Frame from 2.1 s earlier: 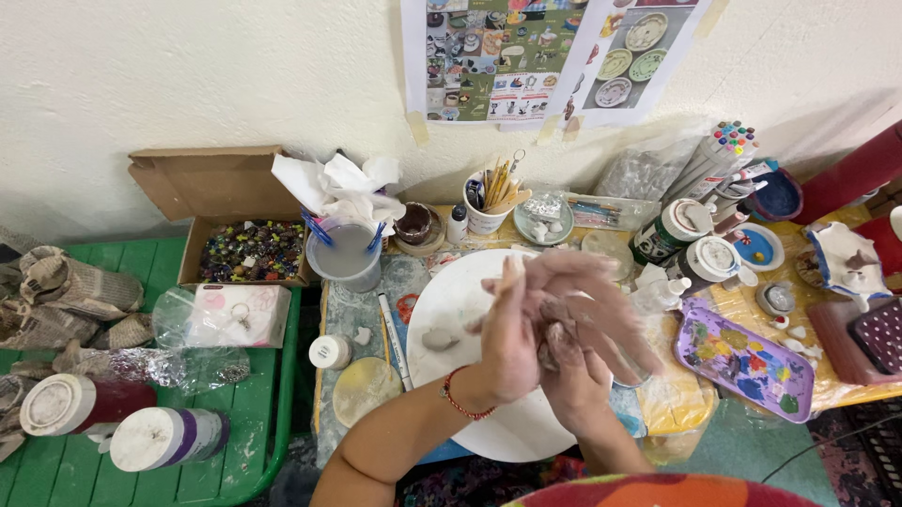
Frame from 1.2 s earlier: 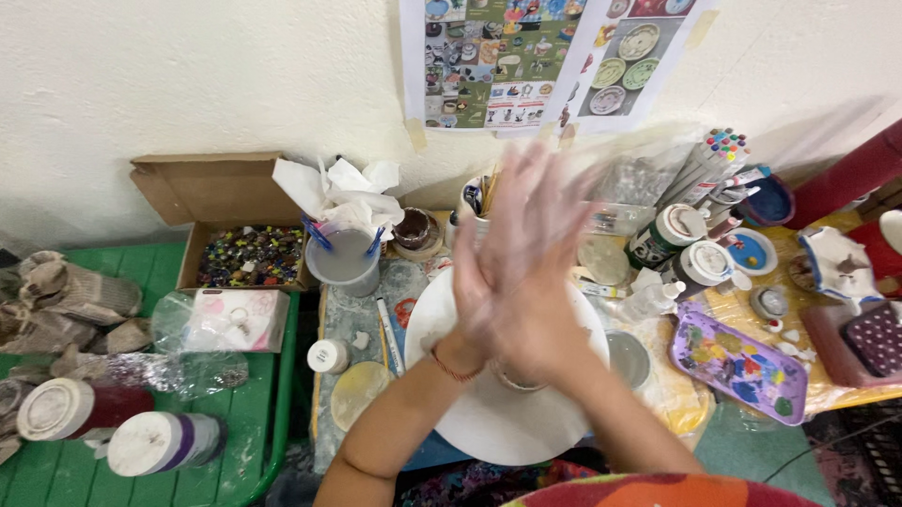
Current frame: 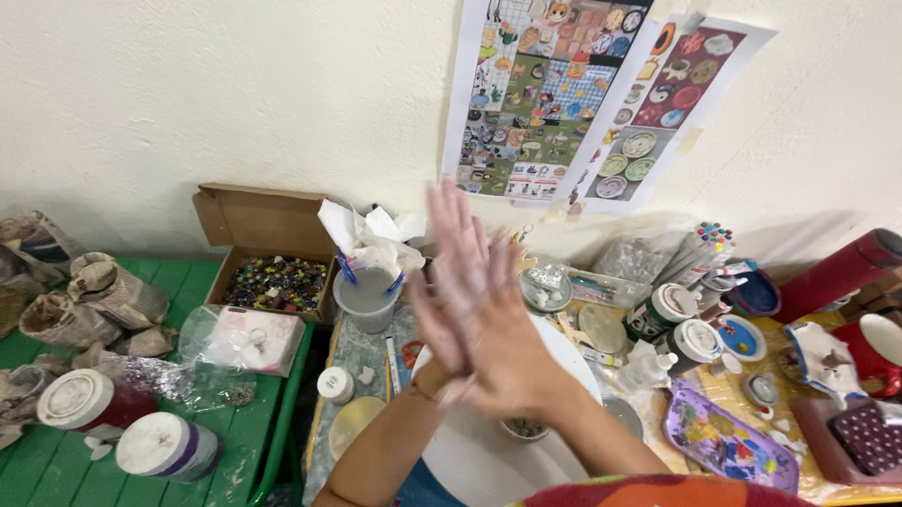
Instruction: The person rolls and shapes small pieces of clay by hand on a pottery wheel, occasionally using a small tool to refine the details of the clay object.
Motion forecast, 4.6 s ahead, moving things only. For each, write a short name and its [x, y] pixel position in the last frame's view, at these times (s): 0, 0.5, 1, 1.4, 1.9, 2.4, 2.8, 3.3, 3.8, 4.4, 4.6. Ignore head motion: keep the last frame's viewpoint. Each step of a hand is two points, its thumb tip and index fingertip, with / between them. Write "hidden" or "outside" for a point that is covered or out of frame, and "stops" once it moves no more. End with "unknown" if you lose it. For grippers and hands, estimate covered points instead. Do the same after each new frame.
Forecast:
small grey clay piece: hidden hidden hidden hidden hidden hidden hidden hidden [527, 351] [549, 351] [546, 345]
left hand: [376, 258]/[452, 179] [422, 473]/[427, 299] [407, 382]/[422, 225] [382, 364]/[407, 220] [374, 327]/[446, 206] [430, 309]/[481, 225] [466, 287]/[521, 220] [425, 319]/[460, 215] [451, 401]/[468, 268] [576, 378]/[555, 252] [466, 387]/[496, 268]
right hand: [434, 396]/[440, 254] [438, 460]/[456, 310] [430, 404]/[470, 246] [467, 417]/[517, 286] [480, 395]/[522, 257] [467, 382]/[475, 233] [407, 499]/[411, 335] [460, 410]/[494, 257] [587, 302]/[604, 224] [644, 355]/[682, 242] [624, 346]/[656, 233]

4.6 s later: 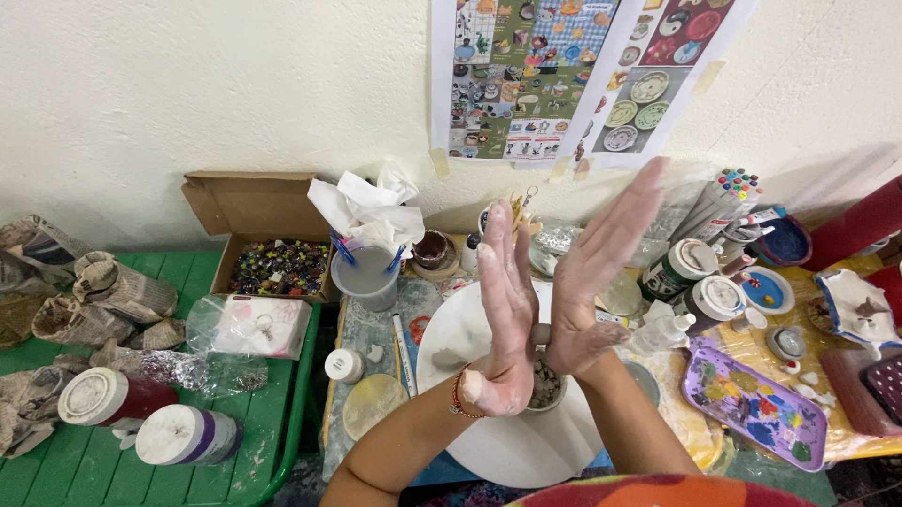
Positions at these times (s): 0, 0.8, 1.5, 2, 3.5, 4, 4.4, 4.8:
small grey clay piece: [541, 334] [542, 340] [515, 311] [604, 303] [602, 291] [609, 301] [614, 300] [616, 304]
left hand: [456, 381]/[482, 249] [483, 374]/[522, 250] [470, 249]/[506, 199] [594, 357]/[591, 254] [597, 317]/[603, 263] [602, 325]/[611, 274] [605, 322]/[610, 283] [600, 328]/[612, 289]
right hand: [628, 333]/[666, 196] [600, 315]/[621, 191] [531, 314]/[530, 260] [627, 306]/[577, 300] [611, 312]/[598, 287] [620, 308]/[595, 294] [644, 281]/[602, 279] [637, 277]/[639, 289]

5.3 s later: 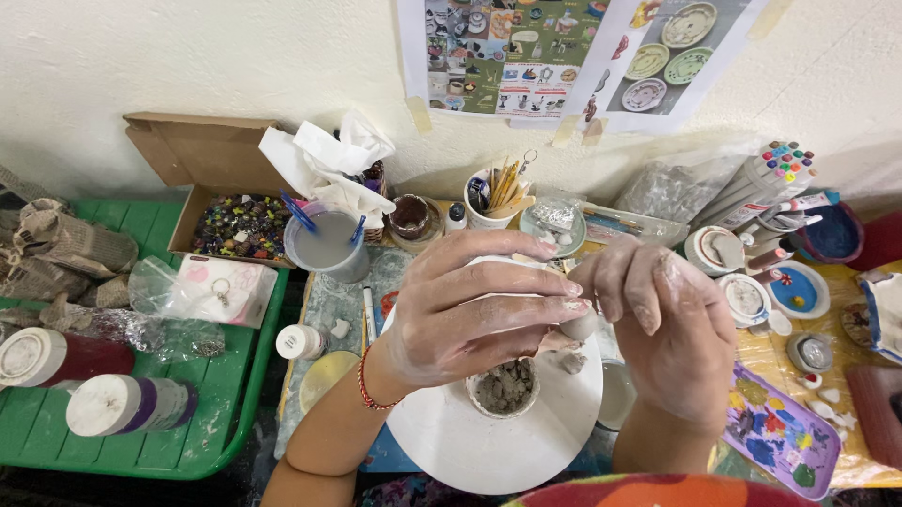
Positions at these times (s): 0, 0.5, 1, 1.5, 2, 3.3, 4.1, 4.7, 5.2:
small grey clay piece: [579, 325] [577, 308] [576, 300] [580, 291] [589, 283] [642, 324] [669, 331] [667, 327] [664, 321]
left hand: [567, 346]/[573, 306] [557, 336]/[569, 295] [546, 342]/[548, 308] [539, 319]/[522, 298] [549, 323]/[555, 289] [546, 314]/[577, 289] [553, 313]/[588, 281] [555, 312]/[586, 277] [552, 306]/[583, 275]
right hand: [675, 269]/[644, 332] [576, 328]/[577, 288] [591, 316]/[566, 282] [589, 309]/[569, 273] [604, 300]/[587, 262] [587, 327]/[603, 319] [587, 295]/[631, 286] [584, 295]/[627, 283] [583, 289]/[625, 285]

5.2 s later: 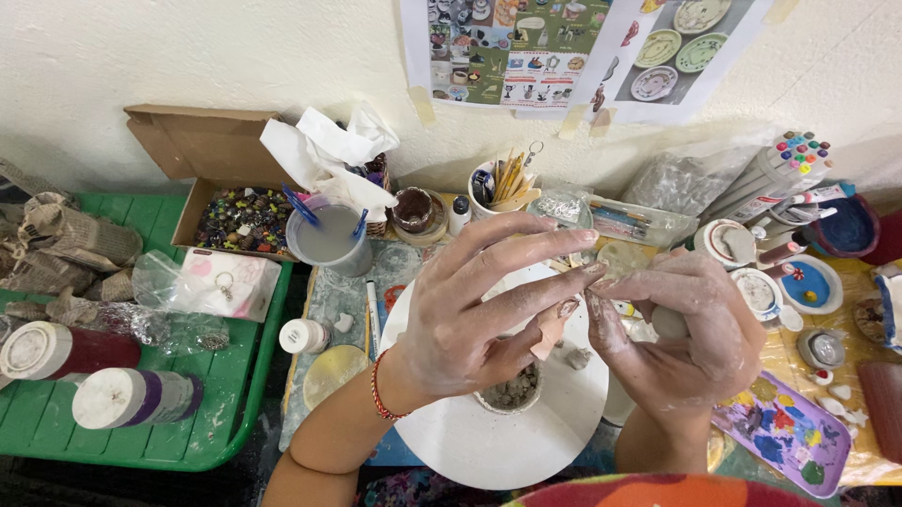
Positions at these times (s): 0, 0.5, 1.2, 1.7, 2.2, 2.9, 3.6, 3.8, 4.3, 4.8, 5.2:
small grey clay piece: [669, 321] [651, 279] hidden hidden hidden hidden [594, 350] hidden hidden hidden hidden
left hand: [556, 304]/[587, 274] [542, 276]/[517, 284] [394, 171]/[475, 123] [395, 175]/[484, 115] [493, 329]/[462, 210] [511, 406]/[691, 258] [729, 336]/[749, 202] [560, 295]/[552, 157] [472, 245]/[529, 157] [497, 231]/[564, 166] [483, 261]/[538, 181]
right hand: [587, 287]/[630, 284] [589, 279]/[607, 229] [434, 392]/[444, 253] [426, 407]/[429, 250] [494, 338]/[495, 188] [499, 357]/[512, 213] [594, 301]/[645, 209] [563, 262]/[599, 230] [513, 312]/[595, 222] [520, 307]/[583, 225] [545, 301]/[613, 211]

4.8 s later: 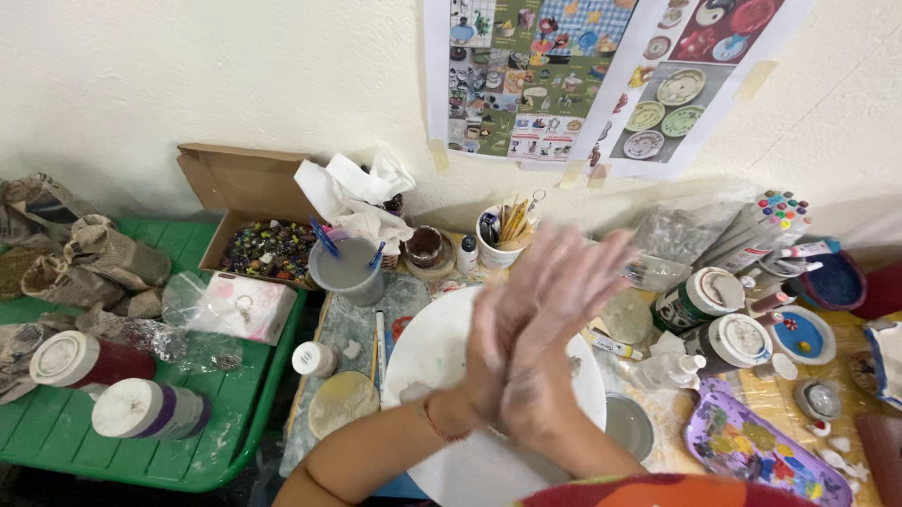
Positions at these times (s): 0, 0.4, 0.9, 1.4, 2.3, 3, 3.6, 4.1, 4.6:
small grey clay piece: hidden hidden [543, 368] [479, 318] hidden hidden hidden [434, 295] [500, 306]
left hand: [504, 274]/[565, 219] [490, 301]/[541, 231] [540, 306]/[601, 284] [422, 256]/[483, 188] [337, 386]/[370, 230] [379, 264]/[449, 179] [388, 225]/[450, 158] [385, 231]/[449, 179] [432, 290]/[496, 232]
right hand: [523, 345]/[581, 272] [546, 340]/[608, 260] [684, 338]/[715, 241] [482, 331]/[489, 299] [387, 307]/[432, 154] [402, 261]/[494, 156] [399, 316]/[443, 200] [457, 296]/[475, 206] [494, 323]/[515, 308]

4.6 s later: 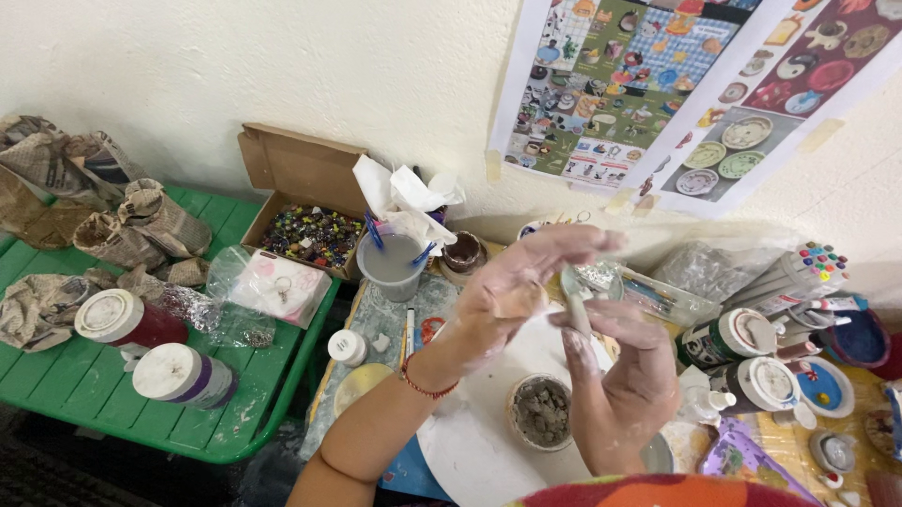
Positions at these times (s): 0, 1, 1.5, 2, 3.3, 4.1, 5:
small grey clay piece: [578, 313] [602, 353] [602, 357] [599, 378] [609, 356] [607, 381] [627, 356]
left hand: [538, 287]/[596, 240] [596, 355]/[616, 346] [590, 352]/[609, 340] [592, 374]/[610, 353] [612, 378]/[627, 349] [589, 377]/[608, 353] [621, 364]/[644, 334]
right hand: [568, 328]/[594, 316] [581, 360]/[595, 324] [598, 365]/[610, 345] [610, 380]/[617, 363] [627, 372]/[623, 350] [612, 380]/[611, 360] [633, 355]/[628, 335]

